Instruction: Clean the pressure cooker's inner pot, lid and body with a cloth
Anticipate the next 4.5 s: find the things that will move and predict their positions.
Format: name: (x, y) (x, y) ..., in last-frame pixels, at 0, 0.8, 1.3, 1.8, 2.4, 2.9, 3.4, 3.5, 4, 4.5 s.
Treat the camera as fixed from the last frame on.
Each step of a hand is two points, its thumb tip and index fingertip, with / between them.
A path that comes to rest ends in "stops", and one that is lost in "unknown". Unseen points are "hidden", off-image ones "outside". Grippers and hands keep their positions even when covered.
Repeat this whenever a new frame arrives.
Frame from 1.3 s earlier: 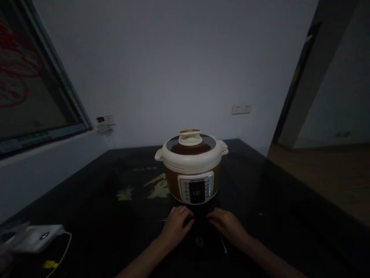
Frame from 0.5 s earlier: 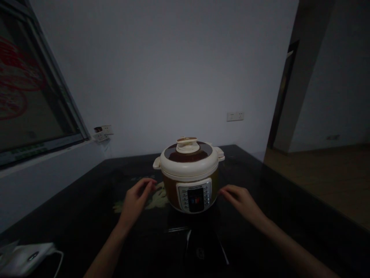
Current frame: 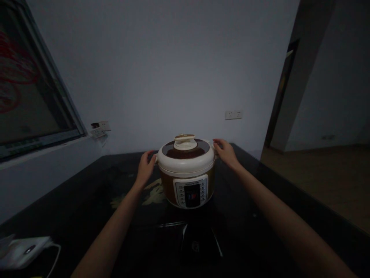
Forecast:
left hand: (155, 156)/(155, 152) (155, 158)/(156, 154) (155, 158)/(156, 154) (155, 158)/(156, 154) (160, 145)/(160, 140) unknown
right hand: (215, 144)/(213, 141) (216, 143)/(210, 144) (215, 143)/(209, 142) (216, 141)/(210, 145) (222, 140)/(211, 144) (218, 141)/(218, 144) (220, 130)/(216, 129) (204, 128)/(202, 126) (174, 141)/(178, 138) (174, 140)/(179, 137)

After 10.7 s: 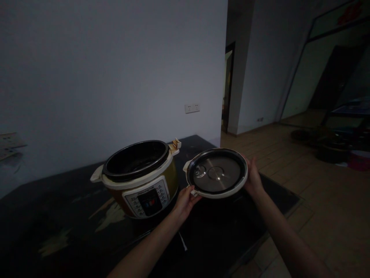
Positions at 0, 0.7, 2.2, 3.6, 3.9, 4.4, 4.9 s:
pressure cooker lid: (217, 173) (214, 171) (211, 169) (212, 169) (213, 169) (212, 169) (207, 174)
left hand: (193, 186)/(194, 187) (193, 184)/(194, 185) (193, 184)/(194, 184) (194, 180)/(195, 184) (194, 180)/(195, 184) (194, 186)/(194, 186) (180, 215)/(186, 212)
right hand: (248, 157)/(237, 155) (236, 157)/(234, 152) (231, 157)/(230, 151) (231, 158)/(231, 153) (231, 158)/(231, 154) (235, 156)/(236, 152) (243, 153)/(243, 150)

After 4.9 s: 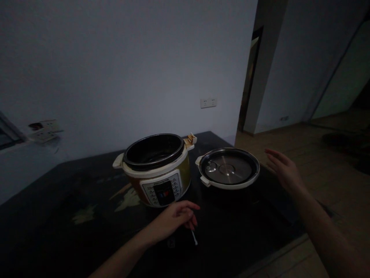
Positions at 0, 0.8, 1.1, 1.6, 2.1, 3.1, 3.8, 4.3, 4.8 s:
inner pot: (154, 151) (154, 151) (154, 150) (155, 150) (153, 145) outside (33, 276) (55, 267) (61, 264)
left hand: (194, 210)/(199, 208) (125, 149)/(126, 151) (130, 150)/(129, 151) (133, 148)/(128, 149) (124, 138)/(124, 139) unknown
right hand: (266, 155)/(266, 151) (181, 136)/(184, 134) (179, 141)/(182, 138) (179, 142)/(183, 139) (179, 130)/(185, 130) (71, 90)/(90, 124) (87, 232)/(109, 232) (99, 235)/(119, 232) (104, 233)/(121, 231)

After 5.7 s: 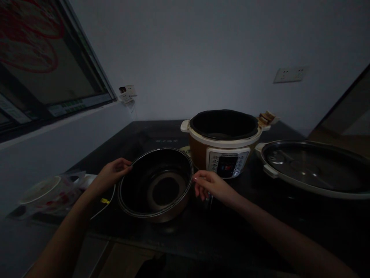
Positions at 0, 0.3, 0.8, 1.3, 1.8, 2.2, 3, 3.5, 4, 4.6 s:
inner pot: (157, 185) (158, 184) (158, 184) (158, 184) (158, 184) (158, 184) (161, 183) (160, 189) (166, 202) (169, 198)
black cloth with white edge: (227, 215) (227, 215) (229, 208) (231, 212) (230, 220) (218, 205) (212, 206) (212, 217) (225, 221) (179, 244)
left hand: (135, 167)/(132, 166) (122, 164)/(125, 159) (212, 204)/(215, 194) (219, 205)/(221, 197) (224, 210)/(225, 200) (119, 190)/(115, 182) (130, 189)/(125, 171) (132, 199)/(121, 173) (143, 222)/(131, 189) (144, 214)/(132, 184)
right hand: (192, 176)/(193, 184) (223, 186)/(217, 189) (246, 208)/(245, 203) (239, 212)/(240, 209) (236, 216)/(232, 204) (222, 202)/(219, 198) (211, 221)/(206, 208) (209, 214)/(205, 208) (228, 217)/(225, 215) (186, 264)/(170, 233)

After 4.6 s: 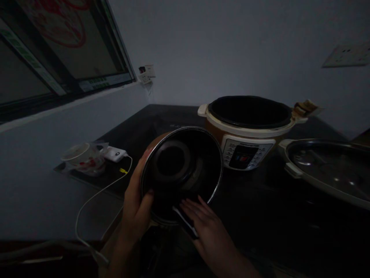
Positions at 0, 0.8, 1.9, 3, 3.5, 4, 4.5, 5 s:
inner pot: (181, 175) (180, 173) (180, 169) (179, 168) (177, 168) (176, 171) (177, 171) (179, 171)
black cloth with white edge: (184, 218) (174, 204) (158, 189) (150, 187) (155, 200) (184, 195) (152, 185) (151, 172)
left hand: (157, 184)/(148, 156) (155, 183)/(146, 154) (152, 176)/(144, 154) (119, 191)/(144, 157) (153, 175)/(143, 153) (146, 178)/(137, 156) (146, 176)/(137, 157) (144, 175)/(140, 156)
right hand: (189, 235)/(177, 207) (178, 210)/(171, 201) (157, 166)/(149, 166) (142, 195)/(138, 168) (150, 197)/(138, 194) (184, 201)/(181, 199) (143, 181)/(131, 175) (143, 167)/(137, 157)

